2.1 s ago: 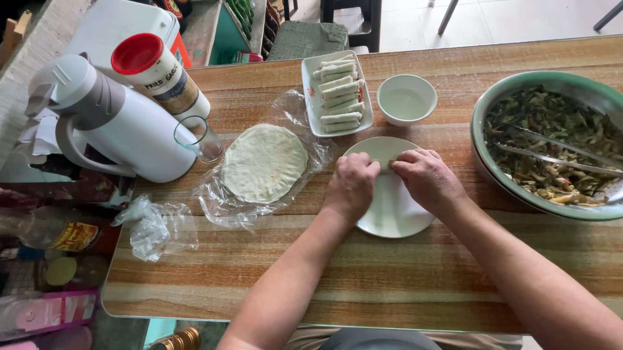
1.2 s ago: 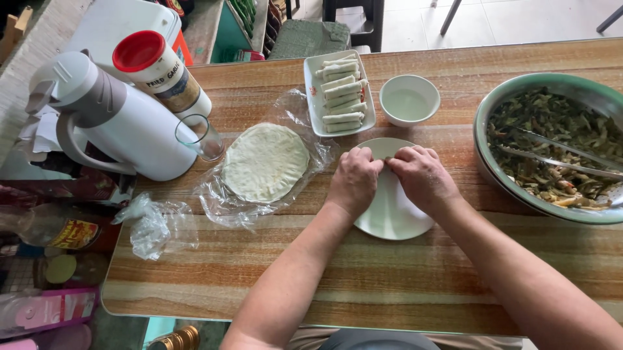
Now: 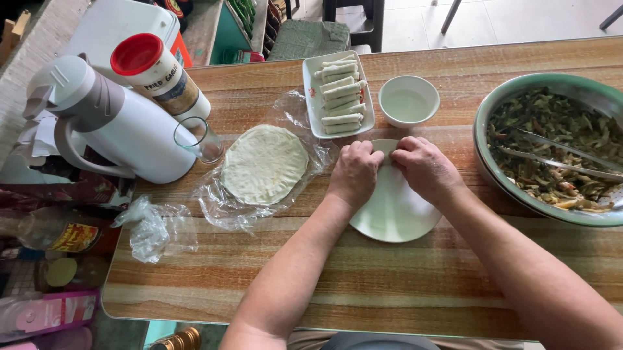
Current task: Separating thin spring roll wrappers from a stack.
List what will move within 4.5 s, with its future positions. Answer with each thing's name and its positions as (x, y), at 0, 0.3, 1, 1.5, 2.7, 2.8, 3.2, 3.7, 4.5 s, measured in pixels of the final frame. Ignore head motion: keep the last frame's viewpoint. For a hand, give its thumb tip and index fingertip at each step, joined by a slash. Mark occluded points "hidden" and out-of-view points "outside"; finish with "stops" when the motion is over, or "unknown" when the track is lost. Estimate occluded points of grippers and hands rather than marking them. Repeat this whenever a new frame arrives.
rolled spring roll: (387, 157) (387, 156) (390, 191) (386, 182) (381, 167) (381, 167) (383, 164) (380, 156) (360, 140)
left hand: (378, 158)/(377, 163) (384, 161)/(375, 161) (377, 193)/(383, 196) (372, 185)/(374, 190) (371, 171)/(365, 171) (371, 174)/(367, 169) (372, 172)/(371, 161) (371, 166)/(362, 143) (356, 149)/(353, 138)
right hand: (397, 165)/(394, 163) (395, 163)/(392, 155) (400, 196)/(394, 188) (398, 190)/(389, 179) (397, 171)/(391, 164) (397, 170)/(390, 163) (395, 167)/(392, 155) (399, 162)/(396, 147) (409, 152)/(410, 118)

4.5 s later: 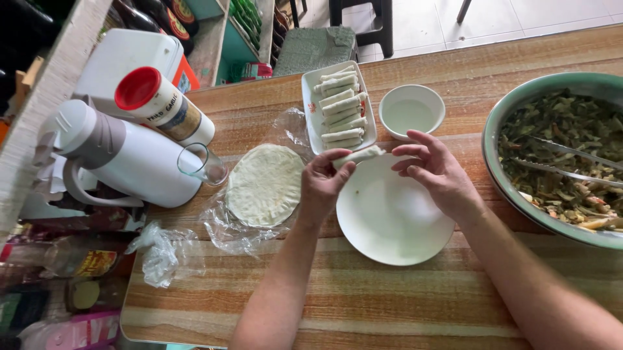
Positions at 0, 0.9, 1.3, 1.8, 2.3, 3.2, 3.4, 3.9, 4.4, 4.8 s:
rolled spring roll: (357, 157) (347, 116) stops
left hand: (352, 166)/(350, 155) (328, 134)/(319, 123) (291, 185)/(262, 161) (284, 188)/(271, 168) (306, 214)/(280, 182) (285, 191)/(282, 191) (282, 186)/(281, 188) (281, 191)/(281, 191) (281, 188)/(280, 185) (288, 181)/(289, 182)
right hand: (408, 167)/(408, 132) (398, 184)/(387, 164) (395, 183)/(384, 168) (393, 187)/(385, 174) (393, 189)/(384, 175) (316, 187)/(312, 179) (300, 186)/(303, 185) (294, 188)/(297, 192) (298, 191)/(296, 188) (299, 188)/(296, 181)

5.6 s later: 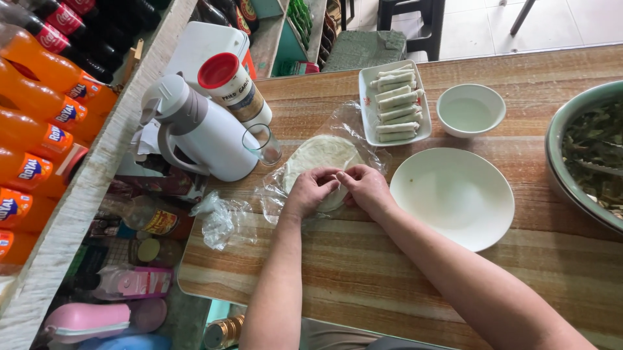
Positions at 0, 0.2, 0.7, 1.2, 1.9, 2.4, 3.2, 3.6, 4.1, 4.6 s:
left hand: (340, 181)/(343, 172) (343, 182)/(339, 176) (335, 181)/(333, 175) (334, 177)/(330, 169) (335, 175)/(332, 174) (332, 175)/(330, 176) (328, 164)/(326, 174) (328, 163)/(326, 174) (328, 164)/(321, 160) (314, 158)/(313, 162)
right hand: (339, 174)/(341, 178) (342, 176)/(342, 177) (342, 174)/(339, 179) (339, 174)/(340, 180) (337, 172)/(340, 181) (339, 167)/(342, 166) (337, 158)/(340, 162) (335, 163)/(335, 167) (340, 165)/(339, 166) (338, 159)/(345, 160)

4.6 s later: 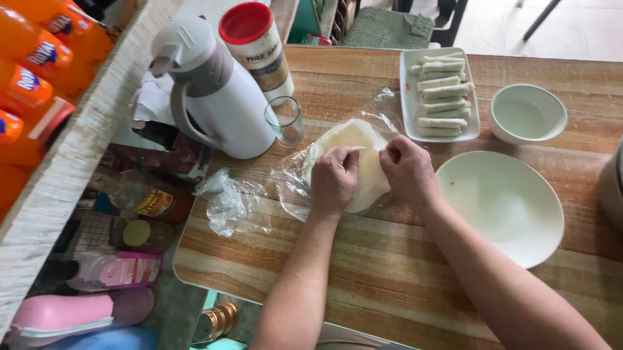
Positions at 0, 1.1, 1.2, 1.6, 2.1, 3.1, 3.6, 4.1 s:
left hand: (356, 148)/(353, 153) (370, 156)/(370, 156) (369, 154)/(368, 154) (380, 159)/(374, 149) (370, 155)/(369, 155) (372, 163)/(369, 155) (366, 162)/(364, 155) (372, 163)/(366, 148)
right hand: (381, 153)/(388, 154) (375, 155)/(376, 156) (376, 156)/(377, 154) (378, 154)/(379, 157) (375, 154)/(375, 155) (376, 148)/(378, 147) stops

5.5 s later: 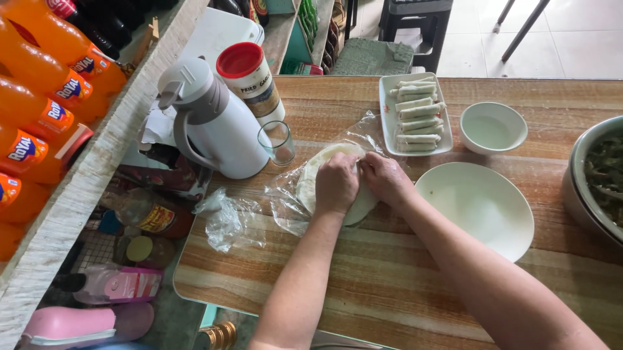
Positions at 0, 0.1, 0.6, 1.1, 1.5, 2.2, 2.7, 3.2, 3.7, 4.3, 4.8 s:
thin round spring roll wrapper: (338, 177) (338, 177) (344, 178) (347, 176) (340, 174) (343, 179) (350, 179) stops
left hand: (356, 160)/(358, 154) (354, 162)/(357, 155) (347, 170)/(347, 168) (347, 166)/(344, 168) (349, 183)/(342, 190) (352, 201)/(343, 196) (353, 197)/(339, 202) (340, 189)/(335, 191) (329, 176)/(325, 177) (318, 181)/(321, 180) (335, 201)/(332, 193)
right hand: (363, 164)/(363, 164) (362, 164)/(363, 163) (345, 200)/(350, 179) (365, 205)/(352, 187) (366, 199)/(352, 190) (365, 210)/(352, 202) (370, 216)/(354, 207) (369, 215)/(354, 204) (365, 214)/(350, 204) (367, 214)/(343, 204) (363, 217)/(340, 207)

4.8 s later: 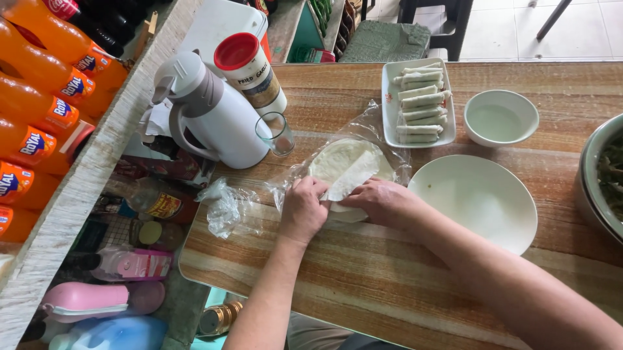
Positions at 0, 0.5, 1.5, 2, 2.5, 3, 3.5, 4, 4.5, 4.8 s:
thin round spring roll wrapper: (349, 170) (350, 166) (348, 169) (352, 165) (349, 179) (345, 166) (344, 164) (342, 163) (338, 162) (338, 159)
left hand: (334, 196)/(331, 188) (321, 174)/(323, 171) (320, 172)/(318, 169) (328, 194)/(325, 181) (340, 165)/(323, 147) (327, 177)/(305, 168) (330, 192)/(319, 188) (316, 162)/(312, 160) (322, 163)/(319, 165) (320, 153)/(317, 157)
right hand: (360, 213)/(338, 203) (356, 213)/(336, 198) (354, 213)/(331, 200) (347, 215)/(341, 209) (350, 168)/(342, 154) (341, 228)/(331, 195) (345, 230)/(326, 195) (349, 232)/(328, 207) (351, 229)/(331, 210) (352, 231)/(333, 214)

